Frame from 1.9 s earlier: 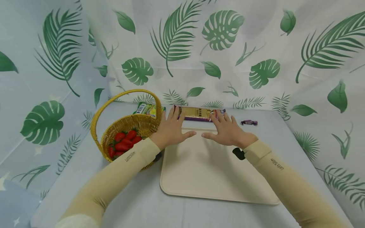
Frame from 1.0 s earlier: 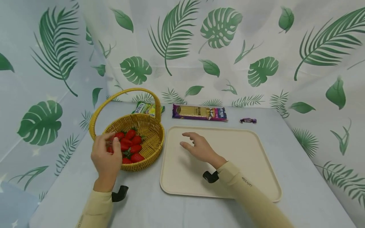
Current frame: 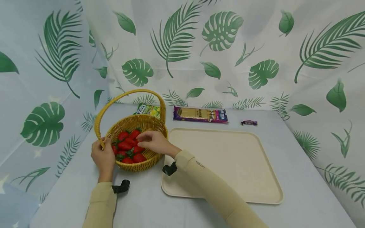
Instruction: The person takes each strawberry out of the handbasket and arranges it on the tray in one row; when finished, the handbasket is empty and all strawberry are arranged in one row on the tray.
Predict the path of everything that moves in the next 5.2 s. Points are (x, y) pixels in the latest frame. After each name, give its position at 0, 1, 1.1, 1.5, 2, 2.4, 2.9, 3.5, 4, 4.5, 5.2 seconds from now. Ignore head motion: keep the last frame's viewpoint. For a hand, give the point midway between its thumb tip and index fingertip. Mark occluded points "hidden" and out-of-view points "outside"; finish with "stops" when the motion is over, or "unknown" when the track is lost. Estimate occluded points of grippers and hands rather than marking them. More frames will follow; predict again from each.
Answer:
red strawberry: (139, 158) (137, 160) (137, 160) (137, 160) (140, 149) (153, 144) (175, 140) (176, 145) (173, 146) stops
right hand: (145, 141) (143, 160) (142, 161) (143, 162) (142, 150) (157, 141) (180, 136) (181, 142) (179, 142) (178, 143) (180, 147)

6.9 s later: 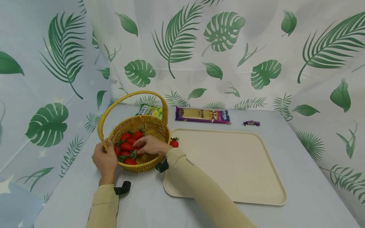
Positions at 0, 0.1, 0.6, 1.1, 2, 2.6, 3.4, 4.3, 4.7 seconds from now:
red strawberry: (140, 152) (140, 152) (139, 157) (139, 156) (165, 145) (184, 143) stops
right hand: (142, 149) (142, 151) (142, 159) (139, 153) (169, 140) (188, 138) (189, 143) (189, 143) (194, 137)

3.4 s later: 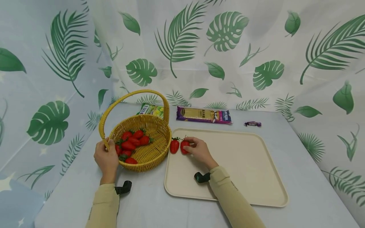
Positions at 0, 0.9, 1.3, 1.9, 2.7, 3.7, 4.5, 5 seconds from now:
red strawberry: (131, 161) (131, 161) (131, 161) (131, 161) (131, 161) (134, 161) (144, 150) (160, 145)
right hand: (190, 143) (190, 143) (195, 137) (164, 138) (142, 148) (141, 162) (147, 148) (165, 142)

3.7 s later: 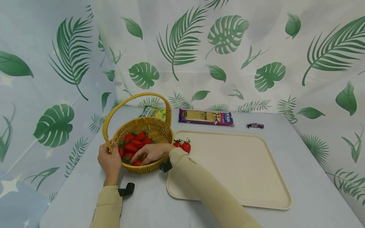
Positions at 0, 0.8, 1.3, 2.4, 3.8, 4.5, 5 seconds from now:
red strawberry: (137, 163) (147, 152) (162, 146) (200, 148) (198, 148) (195, 149) (194, 148)
right hand: (143, 164) (149, 150) (167, 144) (204, 143) (201, 145) stops

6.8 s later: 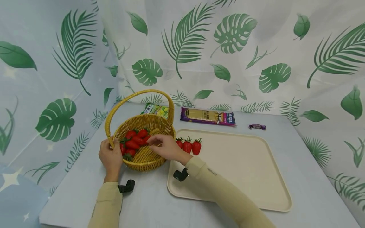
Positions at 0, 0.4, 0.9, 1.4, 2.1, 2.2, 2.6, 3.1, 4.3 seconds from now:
red strawberry: (132, 145) (132, 145) (132, 145) (132, 145) (131, 152) (131, 153) (132, 156) (141, 152) (177, 147)
right hand: (155, 145) (151, 143) (145, 139) (139, 145) (137, 152) (138, 153) (137, 157) (143, 151) (180, 143)

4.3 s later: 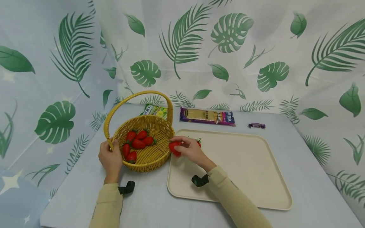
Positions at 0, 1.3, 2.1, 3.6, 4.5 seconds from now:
red strawberry: (176, 148) (189, 147) (209, 142) (205, 148) hidden
right hand: (179, 143) (196, 141) (214, 137) (214, 141) (202, 137)

